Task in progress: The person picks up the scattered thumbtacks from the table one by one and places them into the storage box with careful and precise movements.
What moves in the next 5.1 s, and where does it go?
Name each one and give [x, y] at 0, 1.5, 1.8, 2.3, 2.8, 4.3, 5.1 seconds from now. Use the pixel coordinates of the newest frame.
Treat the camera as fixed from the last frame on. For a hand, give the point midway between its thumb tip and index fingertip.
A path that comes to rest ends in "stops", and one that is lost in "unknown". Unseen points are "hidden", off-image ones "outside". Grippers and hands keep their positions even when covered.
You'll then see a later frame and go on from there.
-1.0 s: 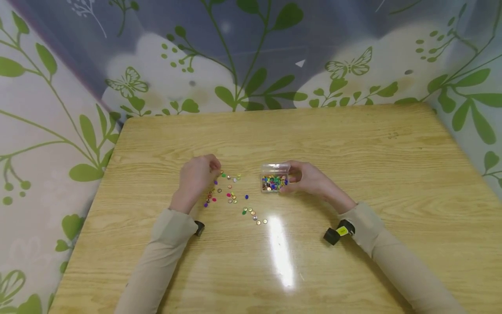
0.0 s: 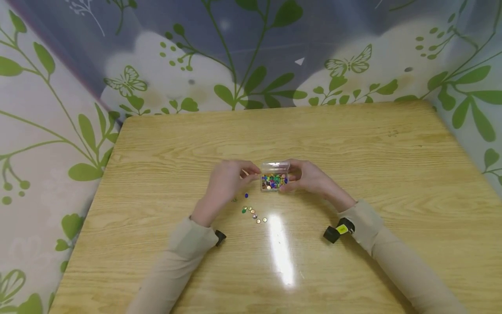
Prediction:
green thumbtack: [223, 174] [223, 174] [223, 174] [222, 172] [238, 172] hidden hidden
left hand: [258, 174] [233, 157] [227, 171] [225, 168] [240, 170] [238, 162] [219, 180]

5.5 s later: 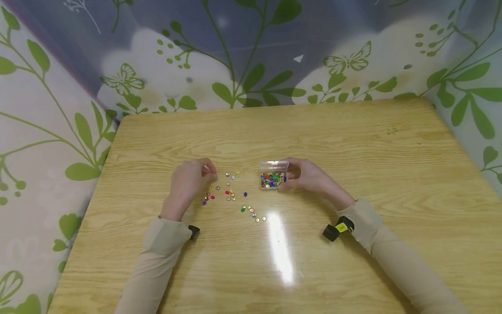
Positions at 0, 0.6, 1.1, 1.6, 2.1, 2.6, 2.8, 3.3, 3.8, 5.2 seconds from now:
blue thumbtack: [216, 177] [245, 174] [266, 175] hidden hidden hidden hidden hidden hidden hidden
yellow thumbtack: [238, 173] [238, 173] [238, 173] [238, 173] [238, 173] [238, 173] [238, 171] [236, 170] [258, 176] hidden
left hand: [218, 174] [244, 173] [265, 174] [268, 173] [247, 160] [238, 168] [239, 169] [236, 165] [258, 175] [252, 156]

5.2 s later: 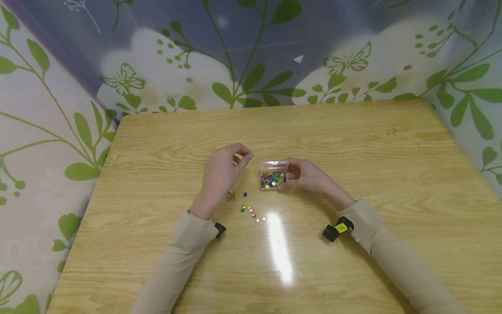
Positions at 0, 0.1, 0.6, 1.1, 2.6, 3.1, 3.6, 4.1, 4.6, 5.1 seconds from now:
silver thumbtack: hidden hidden [228, 174] [233, 166] [273, 173] hidden hidden hidden hidden hidden
gold thumbtack: hidden hidden [236, 176] [236, 176] hidden hidden [237, 175] [234, 172] [247, 173] [263, 175]
left hand: [252, 157] [245, 156] [230, 172] [234, 165] [273, 173] [252, 157] [238, 173] [234, 167] [248, 172] [262, 175]

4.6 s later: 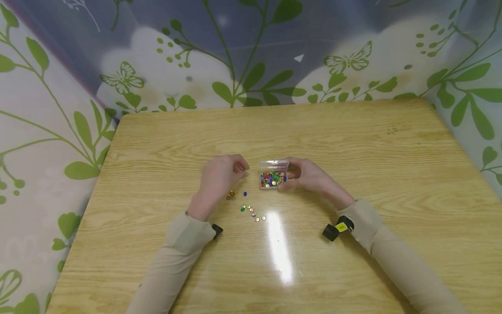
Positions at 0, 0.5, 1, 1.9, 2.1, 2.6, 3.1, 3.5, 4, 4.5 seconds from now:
gold thumbtack: [247, 173] [263, 174] hidden hidden hidden hidden hidden hidden hidden hidden
white thumbtack: hidden hidden hidden [235, 178] [233, 176] [234, 171] [243, 170] [254, 174] [267, 174] hidden
left hand: [248, 171] [262, 174] [262, 168] [235, 177] [231, 175] [235, 170] [243, 169] [253, 173] [267, 175] [265, 174]

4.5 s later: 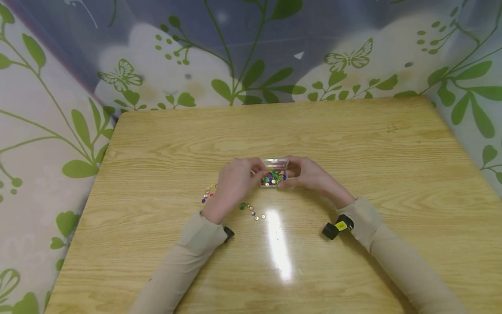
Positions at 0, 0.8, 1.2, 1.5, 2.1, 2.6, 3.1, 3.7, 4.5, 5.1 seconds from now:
yellow thumbtack: [211, 186] [211, 186] [210, 186] [211, 183] [229, 172] [254, 174] [266, 173] hidden hidden hidden
left hand: [265, 172] [220, 171] [213, 184] [210, 180] [230, 170] [253, 173] [267, 173] [268, 169] [233, 165] [220, 184]

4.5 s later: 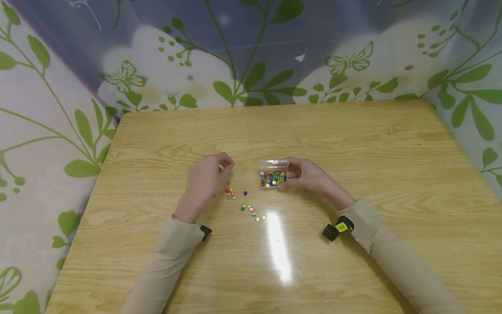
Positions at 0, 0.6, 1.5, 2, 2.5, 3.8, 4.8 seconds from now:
silver thumbtack: [218, 186] [219, 186] [237, 175] [266, 177] hidden hidden hidden
pinkish gold thumbtack: [228, 183] [228, 183] hidden hidden hidden [229, 183] [248, 173]
left hand: [234, 166] [221, 185] [238, 173] [266, 176] [267, 167] [231, 182] [248, 172]

